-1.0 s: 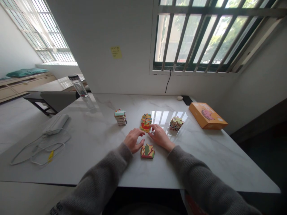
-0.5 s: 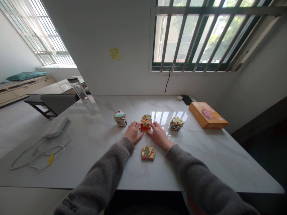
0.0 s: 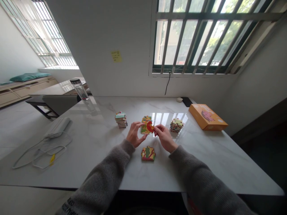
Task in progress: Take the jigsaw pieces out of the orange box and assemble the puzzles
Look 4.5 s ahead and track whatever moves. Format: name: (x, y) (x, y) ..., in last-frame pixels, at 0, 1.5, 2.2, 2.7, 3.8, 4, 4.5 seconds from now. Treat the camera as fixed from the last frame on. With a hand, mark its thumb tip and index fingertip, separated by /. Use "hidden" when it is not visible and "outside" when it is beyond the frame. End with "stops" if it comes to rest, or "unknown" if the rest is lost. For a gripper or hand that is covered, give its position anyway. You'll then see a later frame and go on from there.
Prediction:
red and yellow jigsaw piece: (149, 127) (164, 132) (172, 137) (178, 141) stops
green jigsaw piece: hidden (146, 128) (146, 128) (146, 128) (149, 139) (149, 141) (148, 153)
left hand: (146, 133)/(144, 124) (144, 134)/(146, 129) (141, 132)/(142, 128) (142, 134)/(143, 125) (147, 143)/(149, 136) (147, 146)/(148, 141) (147, 161)/(145, 155)
right hand: (154, 127)/(155, 129) (169, 136)/(165, 131) (173, 141)/(168, 139) (152, 132)/(149, 129) (151, 133)/(150, 131) (149, 134)/(148, 131) (153, 130)/(151, 126)

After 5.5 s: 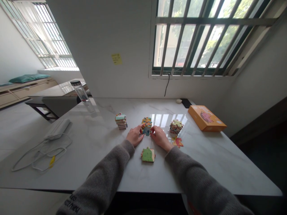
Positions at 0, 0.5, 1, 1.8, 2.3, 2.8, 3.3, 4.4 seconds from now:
light blue jigsaw piece: (147, 131) (149, 134) (148, 134) (175, 142) (177, 142) stops
green, blue and cream striped jigsaw piece: hidden hidden hidden (146, 130) (146, 130) (147, 132) (149, 140) (149, 155)
left hand: (143, 135)/(144, 125) (147, 134)/(146, 131) (145, 132)/(143, 133) (140, 135)/(142, 129) (144, 134)/(143, 126) (144, 132)/(142, 129) (148, 145)/(149, 135) (149, 154)/(150, 144)
right hand: (151, 133)/(151, 132) (152, 130)/(151, 130) (148, 139)/(146, 132) (180, 146)/(178, 142) (163, 142)/(159, 142) (152, 132)/(150, 126) (151, 135)/(154, 135) (157, 132)/(156, 126)

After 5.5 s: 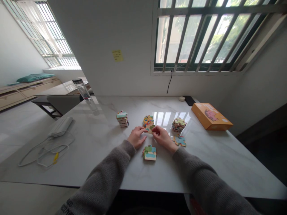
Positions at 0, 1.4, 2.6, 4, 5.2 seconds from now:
cream jigsaw piece with green patches: (149, 129) (151, 153) (151, 152) (151, 152) hidden
pink, teal and cream jigsaw piece: hidden (148, 128) (149, 134) (147, 137) (151, 152)
left hand: (146, 136)/(148, 132) (151, 152)/(147, 147) (146, 140)/(148, 135) (144, 142)/(146, 136) (149, 160)/(149, 150)
right hand: (154, 134)/(152, 132) (158, 131)/(155, 127) (153, 132)/(151, 131) (152, 134)/(148, 132) (154, 132)/(152, 128)

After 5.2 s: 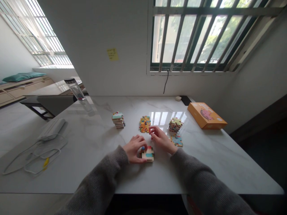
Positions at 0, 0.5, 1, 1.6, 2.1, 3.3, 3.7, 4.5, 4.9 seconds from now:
orange jigsaw piece: (144, 128) (144, 128) (144, 128) (145, 132) (145, 136) (176, 142) (179, 141) stops
orange, purple and green jigsaw piece: hidden hidden hidden hidden hidden (146, 129) (146, 129) (147, 134) (146, 139)
left hand: (146, 162)/(145, 151) (147, 161)/(146, 149) (141, 141)/(143, 134) (141, 137)/(142, 131) (144, 141)/(144, 137) (140, 137)/(142, 132) (140, 139)/(143, 132) (146, 142)/(148, 132) (144, 144)/(145, 139)
right hand: (151, 133)/(149, 129) (151, 133)/(148, 131) (153, 133)/(148, 131) (149, 134)/(146, 134) (149, 141)/(145, 136) (183, 144)/(178, 141) (157, 139)/(152, 133) (148, 130)/(150, 131) (146, 134)/(149, 133)

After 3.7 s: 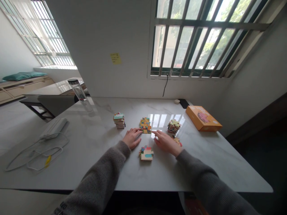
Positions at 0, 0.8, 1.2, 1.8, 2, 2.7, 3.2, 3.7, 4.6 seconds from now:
orange, purple and green jigsaw piece: (146, 130) (147, 134) (146, 139) (147, 153) stops
small pile of colourful jigsaw pieces: (145, 123) (145, 123) (145, 123) (145, 123) (145, 123) (145, 123) (146, 124) (147, 129) (147, 127)
left hand: (140, 139)/(143, 133) (145, 142)/(147, 132) (144, 144)/(145, 138) (144, 160)/(145, 155) (144, 160)/(145, 156) (142, 133)/(144, 125) (147, 129)/(147, 118) (148, 134)/(147, 123) (144, 139)/(145, 132)
right hand: (156, 139)/(151, 134) (148, 130)/(150, 131) (146, 134)/(149, 134) (150, 131)/(149, 129) (150, 131)/(149, 130) (151, 132)/(149, 130) (151, 133)/(148, 131) stops

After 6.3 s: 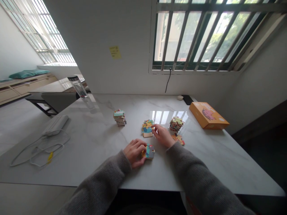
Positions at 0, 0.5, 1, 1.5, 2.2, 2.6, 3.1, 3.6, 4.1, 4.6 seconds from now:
blue jigsaw piece with cream border: (148, 132) (149, 131) (148, 131) (149, 134) (149, 150) stops
blue and yellow jigsaw piece: hidden hidden hidden hidden (150, 132) (151, 131) (151, 131) (152, 129) (152, 131) (177, 138)
left hand: (144, 158)/(146, 154) (143, 140)/(145, 136) (146, 136)/(149, 127) (144, 139)/(146, 132) (144, 157)/(146, 150) (144, 157)/(146, 150) (141, 142)/(144, 138) (146, 135)/(149, 130) (148, 137)/(148, 130) (143, 133)/(145, 127)
right hand: (152, 130)/(150, 128) (150, 136)/(151, 128) (151, 130)/(152, 129) (151, 127)/(152, 127) (155, 125)/(155, 119) (151, 134)/(149, 128) (152, 130)/(152, 128) (153, 126)/(154, 125) (151, 136)/(149, 129) (178, 143)/(175, 134)

